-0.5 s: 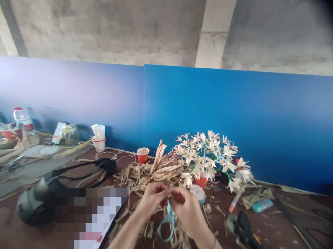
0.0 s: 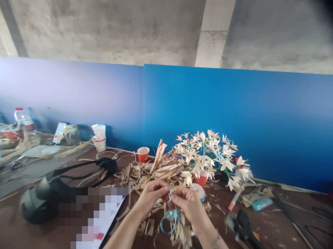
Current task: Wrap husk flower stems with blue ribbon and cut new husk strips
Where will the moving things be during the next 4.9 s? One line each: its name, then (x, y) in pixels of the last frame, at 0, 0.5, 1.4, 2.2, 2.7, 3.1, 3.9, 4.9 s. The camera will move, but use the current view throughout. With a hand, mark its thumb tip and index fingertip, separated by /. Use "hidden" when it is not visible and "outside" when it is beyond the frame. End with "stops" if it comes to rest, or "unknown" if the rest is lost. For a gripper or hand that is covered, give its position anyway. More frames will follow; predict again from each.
right hand: (170, 195)/(172, 202) (171, 196)/(171, 196) (174, 194)/(173, 199) (176, 195)/(174, 197) (178, 194)/(175, 195) (170, 195)/(170, 200) (178, 194)/(175, 196) (170, 198)/(170, 199)

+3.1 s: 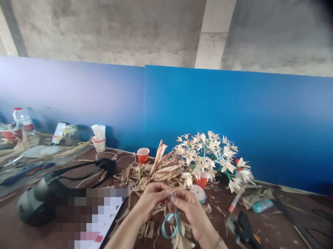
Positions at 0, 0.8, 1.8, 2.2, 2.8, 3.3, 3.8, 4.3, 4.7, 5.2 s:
husk flower stem with blue ribbon: (177, 219) (173, 216) (177, 217) (173, 215) (181, 222) (171, 215) (174, 217) (178, 218) (178, 218) (174, 216)
right hand: (171, 197)/(171, 202) (179, 195)/(175, 198) (170, 199)/(171, 201) (179, 194)/(174, 195) (173, 201)/(173, 202) (172, 199)/(172, 196) (179, 194)/(175, 197) (173, 198)/(174, 201) (171, 199)/(170, 201) (174, 194)/(172, 201)

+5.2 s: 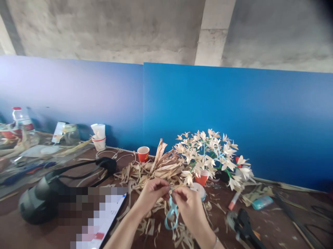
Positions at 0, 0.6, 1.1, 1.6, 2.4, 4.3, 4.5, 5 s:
husk flower stem with blue ribbon: (175, 214) (173, 215) (174, 215) (172, 214) (173, 213) (171, 186) (163, 175) (185, 204)
black-handled scissors: hidden hidden hidden hidden hidden (171, 202) (169, 197) outside
left hand: (171, 188)/(169, 190) (172, 188)/(170, 192) (173, 189)/(171, 192) (171, 187)/(169, 190) (172, 187)/(170, 191) (156, 177)/(154, 177) (149, 173)/(148, 171) (165, 183)/(164, 186)
right hand: (174, 193)/(172, 199) (174, 197)/(173, 196) (180, 193)/(177, 199) (175, 192)/(173, 200) (179, 193)/(175, 195) (170, 203)/(163, 202) (173, 206)/(168, 209) (212, 208)/(207, 209)

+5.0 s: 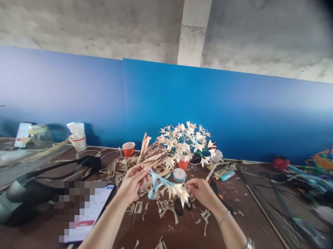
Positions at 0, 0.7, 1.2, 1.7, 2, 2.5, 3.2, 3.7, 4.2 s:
husk flower stem with blue ribbon: (166, 183) (163, 186) (166, 185) (168, 206) (157, 216) (155, 207) (160, 200) (170, 192) (172, 201)
left hand: (149, 168)/(148, 172) (162, 205)/(161, 207) (164, 187)/(165, 191) (160, 182)/(159, 188) (157, 187)/(157, 191) (166, 184)/(165, 186) (165, 183)/(165, 188) (171, 186)/(170, 190) (178, 186)/(177, 189)
right hand: (190, 184)/(186, 186) (167, 208)/(164, 211) (171, 190)/(167, 194) (167, 185)/(162, 180) (159, 185)/(155, 182) (167, 174)/(165, 180) (167, 180)/(166, 185) (203, 189)/(203, 186) (220, 200)/(219, 194)

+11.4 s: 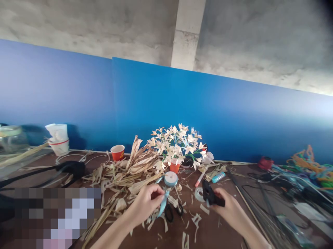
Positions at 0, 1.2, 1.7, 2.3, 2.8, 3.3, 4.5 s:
husk flower stem with blue ribbon: (160, 205) (161, 193) (157, 196) (134, 195) (134, 195) (125, 193) (123, 185)
black hot glue gun: (211, 194) (202, 199) stops
left hand: (164, 196)/(164, 200) (160, 195)/(161, 199) (152, 200)/(156, 204) (141, 205)/(149, 210) (147, 208)/(151, 213) (128, 201)/(132, 209) (133, 184)/(134, 189)
right hand: (213, 207)/(211, 198) (169, 200)/(164, 199) (164, 195)/(163, 201) (160, 202)/(158, 206) (159, 206)/(157, 207) (176, 185)/(173, 187) (169, 183)/(167, 182)

